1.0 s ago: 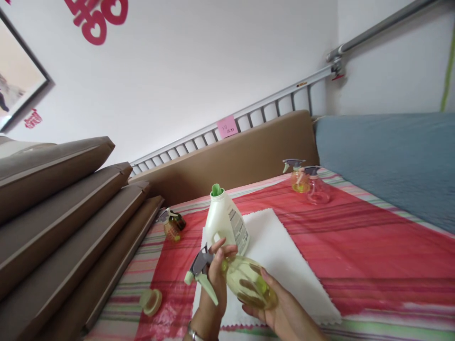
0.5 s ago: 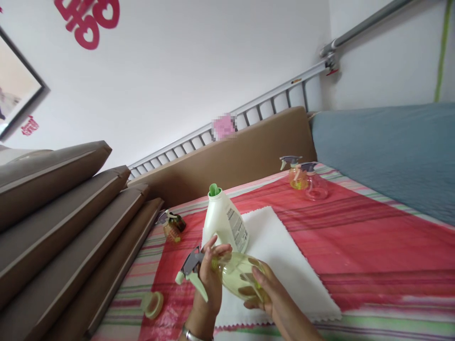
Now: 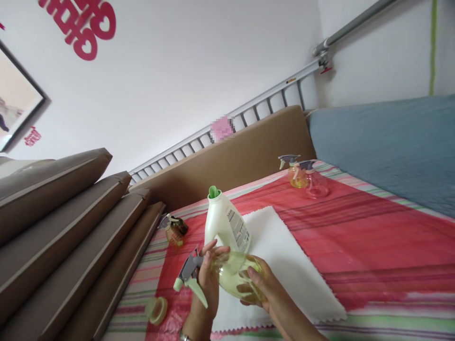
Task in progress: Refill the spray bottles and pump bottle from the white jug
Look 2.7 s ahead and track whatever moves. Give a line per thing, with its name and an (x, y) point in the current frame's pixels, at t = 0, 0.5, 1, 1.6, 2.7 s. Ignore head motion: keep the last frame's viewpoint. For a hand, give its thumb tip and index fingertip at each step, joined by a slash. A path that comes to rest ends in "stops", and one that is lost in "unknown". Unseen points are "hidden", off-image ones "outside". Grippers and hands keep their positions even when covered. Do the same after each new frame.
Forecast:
translucent yellow-green spray bottle with gray trigger head: (229, 273) (222, 285) (220, 280) (223, 279) (223, 287)
left hand: (207, 250)/(216, 241) (206, 256)/(211, 266) (204, 255)/(209, 264) (205, 255)/(209, 264) (209, 257)/(214, 264)
right hand: (248, 262)/(247, 257) (249, 288)/(231, 277) (242, 277)/(232, 271) (240, 295)/(241, 260) (248, 276)/(231, 299)

